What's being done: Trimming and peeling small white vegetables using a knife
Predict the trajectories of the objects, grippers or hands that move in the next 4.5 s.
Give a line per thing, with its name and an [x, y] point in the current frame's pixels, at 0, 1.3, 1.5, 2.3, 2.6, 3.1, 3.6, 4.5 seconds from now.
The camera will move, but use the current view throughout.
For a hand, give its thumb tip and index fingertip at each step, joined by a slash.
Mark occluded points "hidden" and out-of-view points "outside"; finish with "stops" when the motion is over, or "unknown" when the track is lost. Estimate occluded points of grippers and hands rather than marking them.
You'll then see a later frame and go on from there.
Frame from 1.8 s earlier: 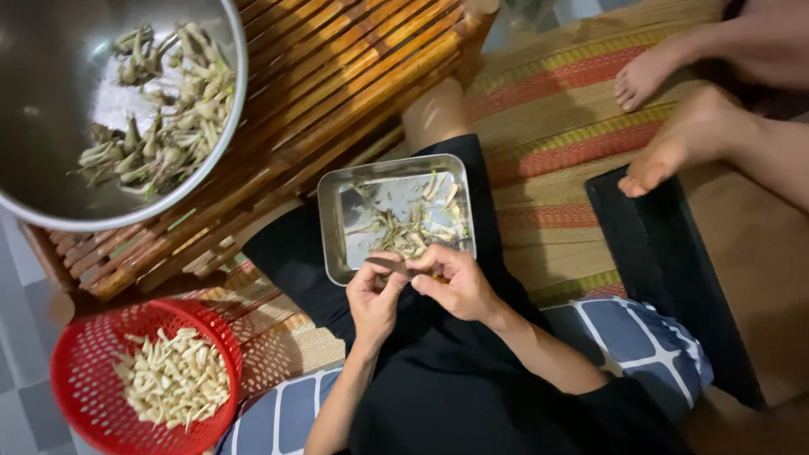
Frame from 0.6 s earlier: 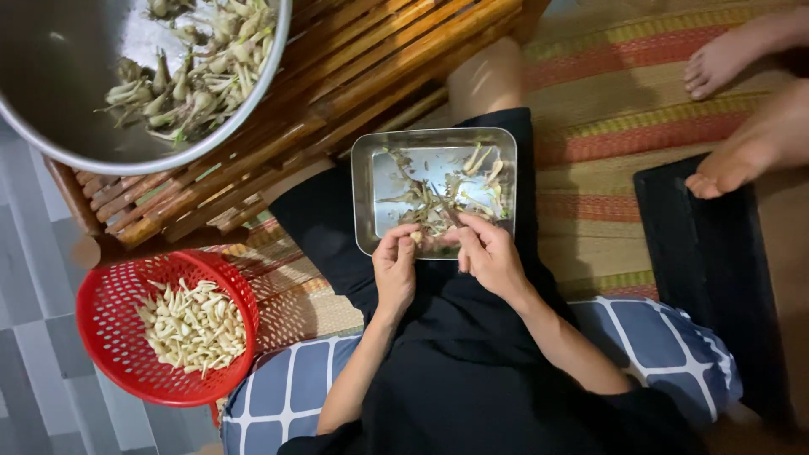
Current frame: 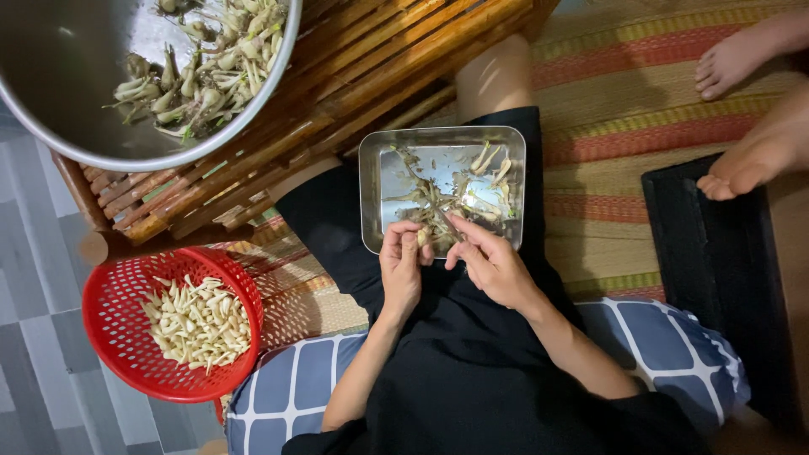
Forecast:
small knife with yellow handle: [459, 234] [447, 249] [468, 234] [483, 246] [472, 245] [445, 257] stops
small white vegetable bulb: [423, 236] [432, 248] [426, 233] [437, 253] [429, 248] [418, 254] [413, 254] [434, 257]
left hand: [409, 233]/[417, 227] [427, 244]/[435, 242] [422, 236]/[428, 220] [448, 251]/[445, 244] [435, 250]/[432, 244] [424, 253]/[423, 245] [422, 256]/[419, 259] [433, 258]/[435, 255]
right hand: [461, 243]/[448, 214] [454, 251]/[438, 237] [465, 238]/[449, 211] [455, 249]/[454, 241] [464, 250]/[447, 224] [450, 267]/[432, 237] [447, 270]/[432, 241] [446, 260]/[447, 256]

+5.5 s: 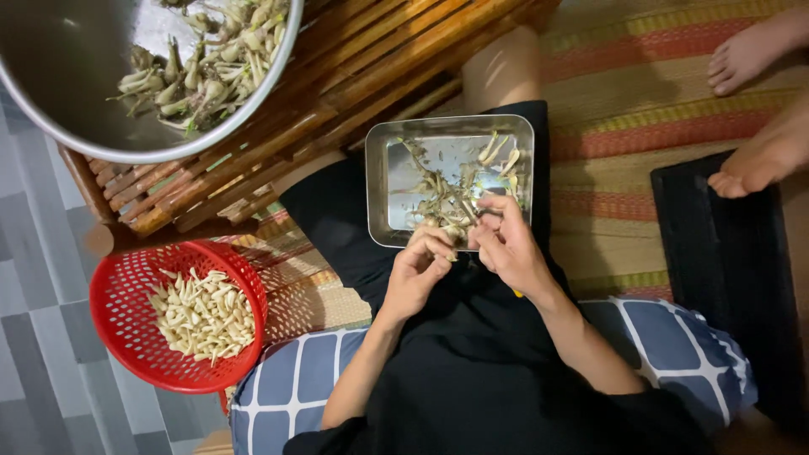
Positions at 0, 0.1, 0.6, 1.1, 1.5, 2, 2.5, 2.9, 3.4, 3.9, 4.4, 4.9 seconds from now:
small knife with yellow handle: [480, 227] [476, 227] [474, 238] [471, 242] [484, 242] [494, 235] [504, 225] [499, 225] [495, 232] stops
small white vegetable bulb: [444, 249] [441, 248] [441, 239] [447, 236] [447, 235] [446, 232] [470, 215] [460, 217] [452, 227] [447, 231] [447, 236] [444, 242]
left hand: [449, 256]/[448, 258] [444, 253]/[446, 252] [434, 233]/[432, 226] [443, 234]/[440, 228] [436, 231]/[434, 232] [438, 237]/[437, 242] [428, 226]/[424, 230] [446, 218]/[450, 208] [447, 230]/[442, 227] [440, 235]/[438, 230] [443, 237]/[441, 233] [436, 248]/[427, 251]
right hand: [481, 225]/[481, 210] [478, 226]/[479, 218] [442, 252]/[449, 229] [455, 240]/[457, 234] [451, 247]/[456, 231] [456, 234]/[458, 233] [480, 210]/[471, 209] [471, 217]/[462, 212] [457, 230]/[461, 222] [455, 234]/[455, 223] [456, 236]/[455, 224] [452, 237]/[456, 233]

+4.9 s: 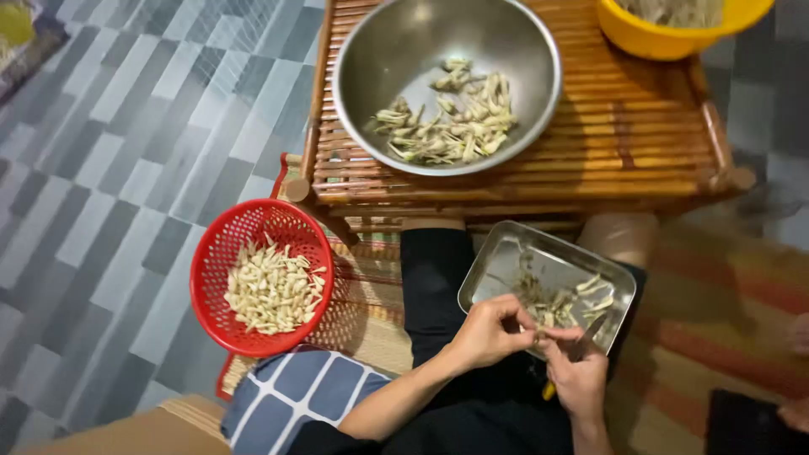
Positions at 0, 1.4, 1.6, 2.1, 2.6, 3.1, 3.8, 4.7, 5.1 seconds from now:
small knife with yellow handle: [576, 351] [563, 349] [560, 352] [562, 350] [556, 360] [568, 350] [560, 360] [562, 352] [556, 356]
small white vegetable bulb: [538, 335] [531, 329] [529, 327] [529, 332] [531, 335] [533, 337] [526, 351] [529, 335] [527, 339]
left hand: [536, 335]/[528, 333] [514, 320]/[521, 318] [522, 330]/[524, 316] [520, 337]/[515, 334] [520, 336]/[517, 334] [522, 338]/[526, 329] [521, 347]/[514, 345] [516, 337]/[517, 324] [519, 341]/[516, 338]
right hand: [541, 336]/[545, 335] [533, 337]/[532, 333] [533, 336]/[537, 331] [535, 338]/[537, 336] [530, 338]/[537, 335] [536, 343]/[544, 339] [517, 353]/[527, 351] [531, 343]/[537, 339] [519, 340]/[527, 331]

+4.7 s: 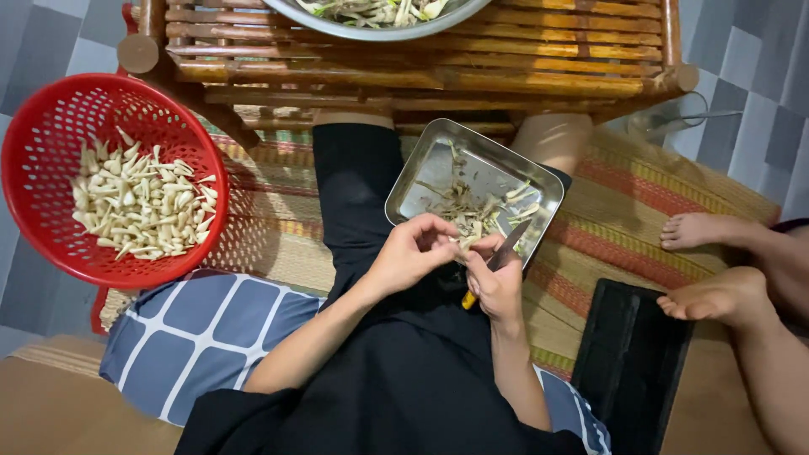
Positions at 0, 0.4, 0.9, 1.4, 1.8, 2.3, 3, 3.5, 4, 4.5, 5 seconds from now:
small knife with yellow handle: [497, 259] [496, 264] [529, 265] [519, 260] [509, 266] [517, 260] [525, 253] [502, 253] [476, 265] [471, 260] [488, 252]
small white vegetable bulb: [466, 244] [467, 248] [494, 246] [479, 241] [477, 245] [475, 243] [480, 236] [463, 226] [450, 236] [453, 247] [449, 255]
left hand: [454, 247]/[456, 234] [458, 251]/[455, 248] [444, 234]/[442, 231] [457, 232]/[460, 234] [471, 244]/[469, 243] [461, 234]/[464, 230] [459, 230]/[453, 230] [461, 226]/[469, 204] [448, 236]/[465, 212] [448, 245]/[466, 223] [448, 253]/[464, 235]
right hand: [467, 252]/[473, 247] [459, 250]/[467, 240] [509, 246]/[504, 246] [493, 243]/[492, 237] [479, 244]/[482, 238] [488, 243]/[488, 236] [491, 236]/[491, 223] [465, 245]/[475, 235] [465, 272]/[456, 238] [473, 266]/[458, 243] [489, 260]/[482, 232]

